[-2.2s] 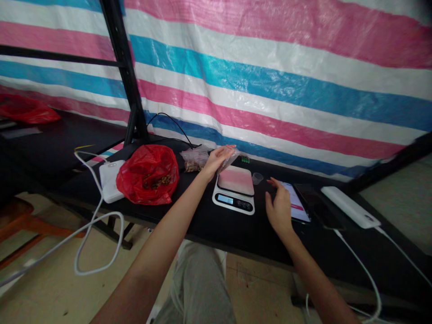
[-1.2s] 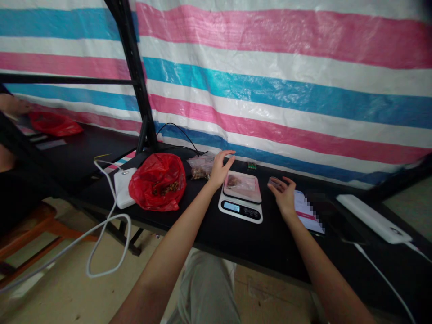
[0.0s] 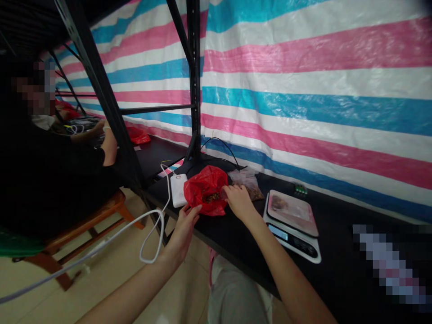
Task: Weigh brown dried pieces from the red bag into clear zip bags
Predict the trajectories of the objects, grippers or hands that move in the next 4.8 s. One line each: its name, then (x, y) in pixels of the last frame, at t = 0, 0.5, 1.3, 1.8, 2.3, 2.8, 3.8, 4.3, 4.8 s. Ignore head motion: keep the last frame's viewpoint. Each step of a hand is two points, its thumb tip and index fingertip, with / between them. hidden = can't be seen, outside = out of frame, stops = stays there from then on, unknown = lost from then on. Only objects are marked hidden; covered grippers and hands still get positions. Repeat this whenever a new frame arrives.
red plastic bag of dried pieces: (206, 190) (207, 186) (207, 184) (209, 183) (210, 182) (204, 188) (200, 185) (199, 185) (202, 191)
small clear plastic cup: (223, 193) (220, 194) (220, 194) (219, 193) (221, 193) (223, 189) (235, 179) (233, 181) (227, 188)
left hand: (200, 205)/(195, 200) (206, 196)/(206, 190) (207, 189)/(206, 187) (204, 182)/(207, 179) (207, 184)/(207, 183) (201, 198)/(199, 191) (224, 204)/(223, 201) (227, 201)/(225, 203) (222, 186)/(224, 187)
right hand: (228, 195)/(223, 192) (223, 198)/(220, 192) (217, 198)/(218, 190) (216, 198)/(218, 190) (217, 198)/(218, 190) (219, 193)/(222, 185) (231, 182)/(234, 175) (229, 184)/(233, 176) (221, 194)/(223, 184)

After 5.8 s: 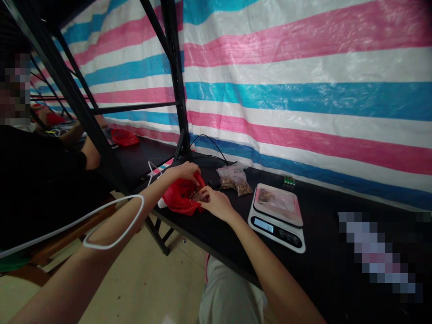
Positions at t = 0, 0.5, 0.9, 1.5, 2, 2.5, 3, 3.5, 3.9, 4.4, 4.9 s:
red plastic bag of dried pieces: (184, 193) (189, 193) (192, 192) (191, 193) (193, 194) (195, 193) (194, 192) (192, 193) (190, 190) stops
clear zip bag: (277, 200) (277, 200) (277, 200) (277, 200) (277, 200) (277, 200) (277, 200) (277, 200) (282, 202) (274, 191) (271, 191)
small clear plastic cup: (200, 195) (209, 192) (211, 191) (212, 190) (215, 191) (213, 191) (214, 189) (242, 178) (307, 176) (298, 174) (293, 175)
left hand: (198, 185)/(199, 179) (203, 181)/(202, 181) (210, 179)/(207, 179) (198, 182)/(201, 181) (201, 181)/(206, 182) (204, 177)/(208, 177) (203, 176)/(204, 175) (205, 169)/(207, 160) (291, 222)/(294, 196) (281, 186)/(284, 181) (277, 184)/(279, 178)
right hand: (198, 204)/(200, 195) (213, 198)/(212, 191) (214, 197)/(211, 189) (213, 198)/(213, 188) (216, 197)/(215, 190) (214, 197)/(213, 188) (212, 196)/(214, 185) (239, 185)/(238, 172) (306, 181)/(306, 169) (294, 180)/(295, 167) (289, 181)/(299, 167)

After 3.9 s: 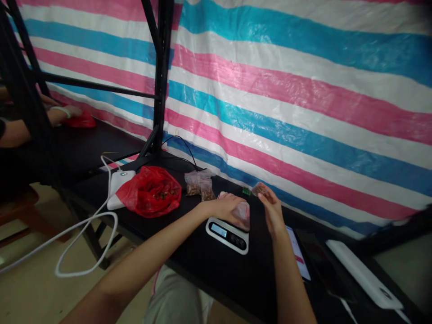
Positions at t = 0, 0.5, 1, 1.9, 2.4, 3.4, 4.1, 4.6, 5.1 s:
red plastic bag of dried pieces: (153, 191) (153, 191) (153, 191) (153, 191) (153, 191) (153, 191) (156, 195) (158, 193) (160, 186)
clear zip bag: (238, 211) (233, 200) (231, 200) (231, 197) (236, 202) (232, 209) stops
small clear plastic cup: (259, 190) (253, 188) (250, 188) (247, 188) (257, 186) (180, 183) (177, 197) (175, 196) (178, 194)
left hand: (242, 228)/(248, 206) (239, 196)/(242, 192) (237, 194)/(239, 189) (238, 196)/(239, 188) (243, 207)/(242, 193) (127, 238)/(133, 228) (151, 203)/(149, 200) (158, 200)/(158, 189) (158, 194)/(159, 185)
right hand: (258, 194)/(260, 184) (250, 192)/(252, 182) (246, 193)/(255, 182) (246, 194)/(250, 185) (257, 191)/(263, 180) (184, 186)/(176, 176) (178, 201)/(174, 193) (176, 201)/(173, 193) (175, 199)/(175, 190)

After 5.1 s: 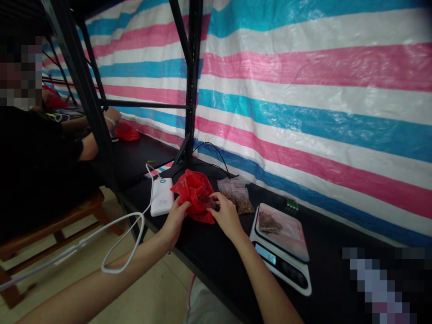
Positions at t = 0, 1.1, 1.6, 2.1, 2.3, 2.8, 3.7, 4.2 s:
left hand: (194, 203)/(194, 193) (191, 199)/(195, 192) (187, 197)/(191, 191) (189, 200)/(191, 192) (191, 199)/(192, 189) (205, 207)/(199, 196) (202, 205)/(198, 198) (190, 205)/(191, 206)

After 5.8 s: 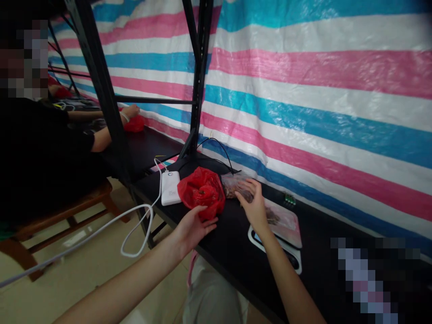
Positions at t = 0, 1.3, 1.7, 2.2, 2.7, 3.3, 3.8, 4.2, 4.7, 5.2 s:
red plastic bag of dried pieces: (201, 192) (214, 193) (214, 193) (214, 193) (214, 193) (214, 193) (214, 193) (214, 193) (216, 190) (210, 190)
clear zip bag: (281, 219) (281, 219) (281, 219) (282, 219) (282, 220) (279, 208) (280, 212) (285, 217) (279, 218) (279, 218)
small clear plastic cup: (244, 191) (279, 214) (273, 212) (320, 208) (309, 206) (311, 204) (305, 205) (315, 201) (317, 201) (319, 205)
left hand: (208, 208)/(210, 206) (277, 223)/(282, 221) (281, 209)/(284, 211) (297, 238)/(297, 203) (294, 234)/(298, 208) (295, 212)/(295, 199) (295, 214)/(295, 203) (293, 225)/(295, 207) (226, 208)/(229, 194) (210, 214)/(215, 213)
right hand: (238, 192)/(246, 180) (269, 218)/(279, 202) (265, 219)/(273, 202) (311, 208)/(329, 205) (307, 208)/(314, 202) (310, 209)/(319, 202) (314, 211)/(311, 198) (320, 208)/(325, 201) (323, 209)/(332, 200) (324, 209)/(327, 201)

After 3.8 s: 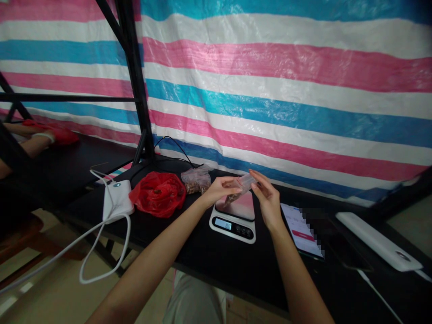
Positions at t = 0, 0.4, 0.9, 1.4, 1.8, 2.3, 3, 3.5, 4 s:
small clear plastic cup: (247, 181) (256, 176) (257, 175) (260, 179) (260, 187) (196, 188) (169, 207) (168, 208) (172, 205)
left hand: (242, 192)/(243, 182) (245, 202)/(246, 186) (181, 204)/(183, 190) (165, 217)/(172, 214) (161, 212)/(166, 198) (168, 221)/(165, 201) (146, 214)/(150, 208) (157, 202)/(157, 205) (162, 199)/(164, 200)
right hand: (253, 184)/(251, 173) (259, 181)/(263, 174) (261, 181)/(267, 172) (262, 180)/(266, 174) (258, 187)/(265, 184) (194, 195)/(194, 181) (169, 213)/(165, 199) stops

